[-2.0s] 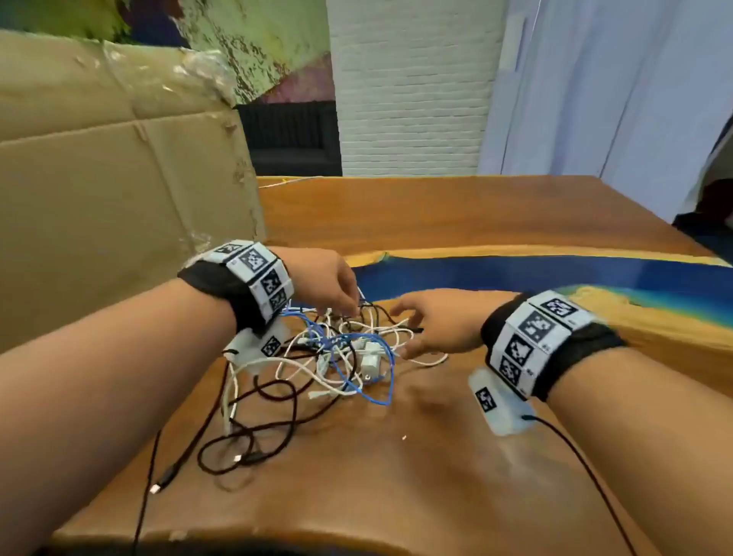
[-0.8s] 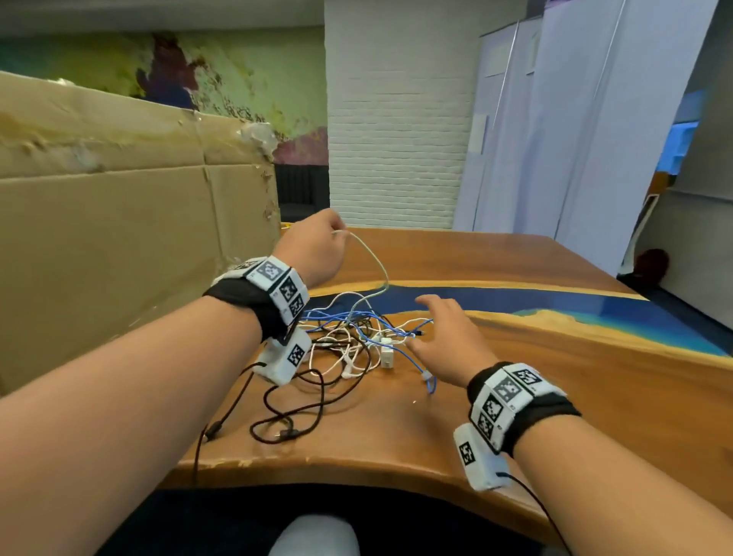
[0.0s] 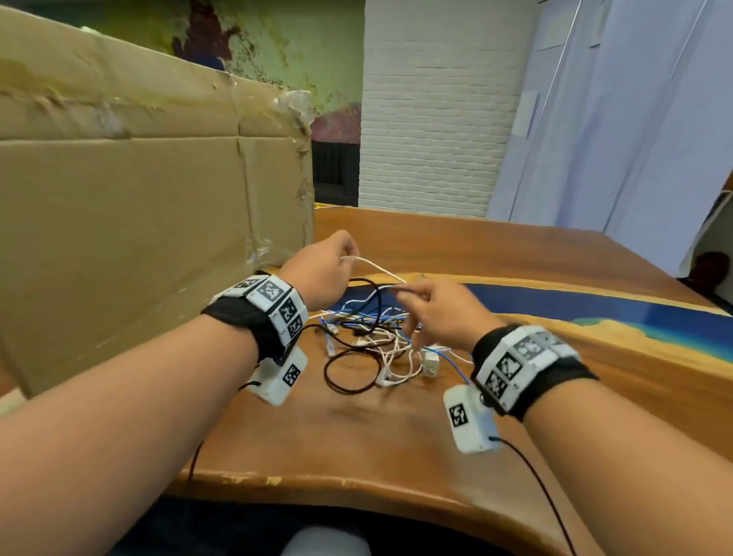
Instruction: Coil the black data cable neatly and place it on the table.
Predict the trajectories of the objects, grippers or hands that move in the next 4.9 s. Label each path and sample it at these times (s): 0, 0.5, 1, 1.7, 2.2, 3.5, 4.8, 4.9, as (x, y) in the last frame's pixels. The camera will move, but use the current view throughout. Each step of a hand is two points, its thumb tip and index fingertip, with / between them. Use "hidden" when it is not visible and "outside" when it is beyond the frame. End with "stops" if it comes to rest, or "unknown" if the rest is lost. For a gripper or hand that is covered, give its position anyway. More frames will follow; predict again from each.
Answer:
black data cable: (364, 327) (474, 205) (482, 216) (443, 276) (439, 305) (495, 171) (557, 296) (543, 297)
white cable: (380, 271) (374, 317) (312, 308) stops
left hand: (355, 253)/(355, 258) (344, 292)/(352, 305) (463, 313)/(450, 326) (386, 201)/(387, 239) (432, 178)/(420, 211) (392, 205)/(356, 233) (441, 229)/(435, 255) (470, 246)/(465, 273)
right hand: (398, 294)/(385, 293) (539, 99)/(509, 111) (523, 119)/(495, 132) (438, 384)/(430, 342) (429, 260)/(434, 229) (539, 155)/(533, 189) (643, 316)/(620, 313) (616, 302)/(603, 267)

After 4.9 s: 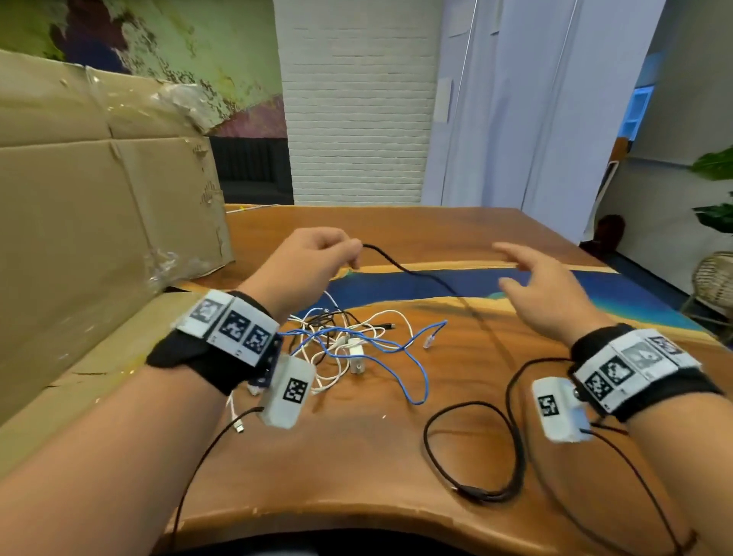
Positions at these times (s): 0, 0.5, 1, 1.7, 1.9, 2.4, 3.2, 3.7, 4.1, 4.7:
black data cable: (441, 283) (366, 273) (330, 289) (346, 293) (340, 266) (342, 288) (336, 271) (346, 274) (442, 463) (437, 476)
left hand: (357, 243)/(354, 271) (319, 265)/(307, 299) (326, 244)/(346, 244) (341, 284)/(348, 307) (313, 260)/(337, 255) (345, 291)/(361, 282) (319, 264)/(349, 262) (348, 284)/(364, 269) (385, 298)/(368, 330) (420, 331)/(401, 352)
right hand: (505, 280)/(492, 247) (395, 274)/(381, 269) (334, 321)/(353, 338) (351, 283)/(356, 294) (364, 281)/(349, 277) (347, 303)/(358, 324) (366, 280)/(353, 277) (341, 315)/(361, 338) (370, 319)/(377, 325) (413, 195)/(402, 203)

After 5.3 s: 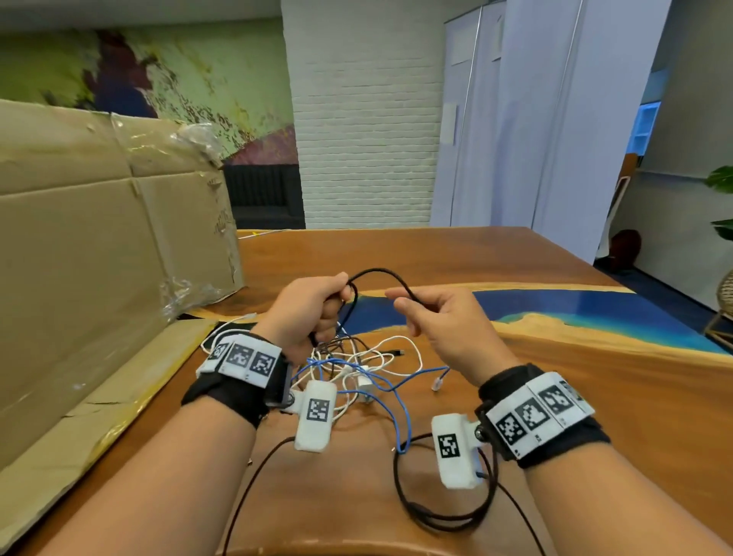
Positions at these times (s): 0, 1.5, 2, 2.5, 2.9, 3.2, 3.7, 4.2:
black data cable: (378, 272) (377, 319) (353, 291) (403, 327) (384, 326) (374, 322) (371, 328) (372, 330)
left hand: (342, 274)/(346, 297) (364, 293)/(405, 293) (361, 295)/(370, 286) (390, 302)/(415, 336) (375, 298)/(408, 292) (357, 288)/(386, 318) (355, 294)/(393, 303) (380, 329)/(387, 346)
right hand: (401, 299)/(388, 294) (409, 306)/(396, 321) (388, 362)/(375, 370) (427, 310)/(417, 315) (414, 320)/(393, 345) (399, 318)/(382, 349) (397, 318)/(375, 333) (397, 338)/(395, 366)

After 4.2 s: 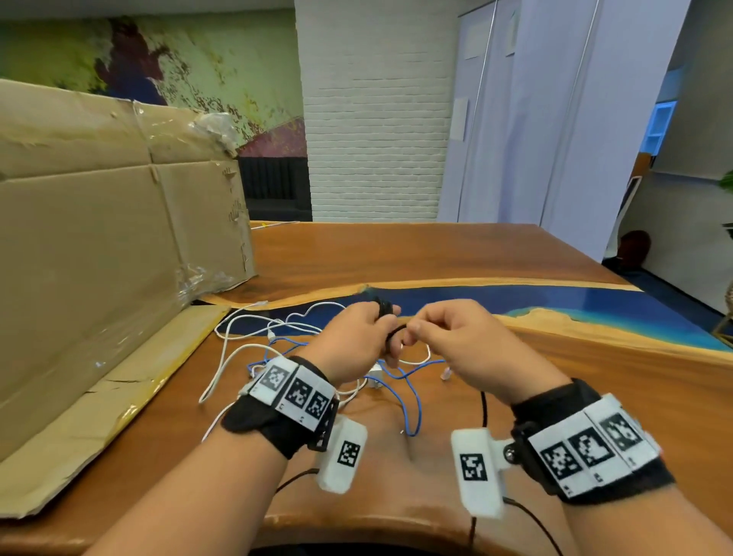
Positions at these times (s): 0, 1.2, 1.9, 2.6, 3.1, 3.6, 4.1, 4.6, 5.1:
black data cable: (386, 315) (414, 344) (402, 334) (403, 336) (406, 336) (404, 322) (403, 317) (396, 302) (411, 293)
left hand: (393, 315)/(400, 331) (423, 307)/(432, 364) (395, 280)/(395, 326) (400, 277)/(397, 318) (409, 281)/(407, 315) (415, 291)/(404, 292) (392, 274)/(396, 289) (384, 259)/(388, 274) (390, 239)/(405, 258)
right hand: (411, 322)/(409, 349) (452, 316)/(439, 314) (408, 316)/(388, 322) (403, 329)/(402, 317) (410, 333)/(412, 303) (438, 321)/(434, 297) (457, 318)/(447, 318) (476, 324)/(467, 333) (434, 305)/(427, 304)

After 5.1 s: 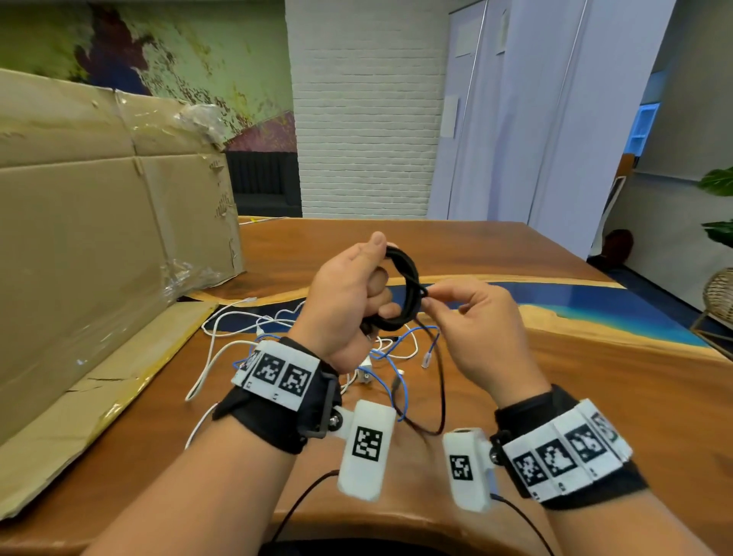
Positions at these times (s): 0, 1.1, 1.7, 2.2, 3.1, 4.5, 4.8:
black data cable: (401, 290) (419, 310) (392, 308) (371, 290) (399, 272) (433, 307) (432, 315)
left hand: (381, 236)/(395, 254) (416, 269)/(417, 286) (386, 273)/(384, 281) (352, 260)/(355, 266) (361, 251)/(380, 260) (406, 302)/(409, 303) (408, 315)/(406, 311)
right hand: (424, 302)/(417, 300) (407, 325)/(401, 318) (404, 328)/(397, 314) (411, 333)/(390, 331) (417, 327)/(413, 318) (434, 323)/(431, 315) (431, 340)/(423, 323)

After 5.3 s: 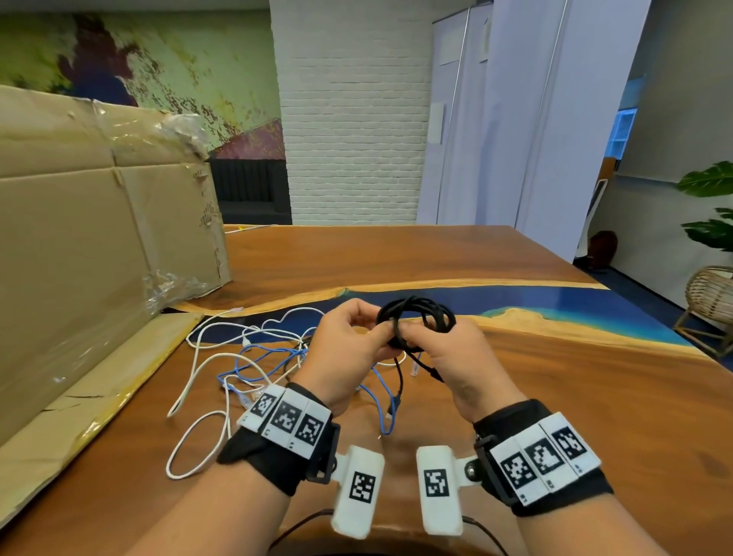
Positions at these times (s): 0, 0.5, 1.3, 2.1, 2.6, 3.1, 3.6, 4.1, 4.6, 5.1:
black data cable: (416, 320) (372, 272) (366, 299) (384, 321) (373, 306) (372, 318) (371, 315) (385, 307) (395, 325) (405, 318)
left hand: (399, 323)/(389, 323) (359, 283)/(353, 288) (360, 298)/(366, 307) (370, 297)/(372, 333) (343, 286)/(371, 294) (356, 296)/(369, 304) (357, 294)/(372, 297) (373, 282)/(382, 289) (389, 304)/(396, 325) (400, 319)/(381, 316)
right hand: (397, 323)/(401, 345) (414, 328)/(429, 311) (421, 321)/(417, 313) (409, 337)/(424, 353) (403, 314)/(412, 302) (400, 326)/(392, 329) (417, 332)/(408, 327) (401, 328)/(385, 314) (401, 332)/(389, 329) (416, 317)/(410, 312)

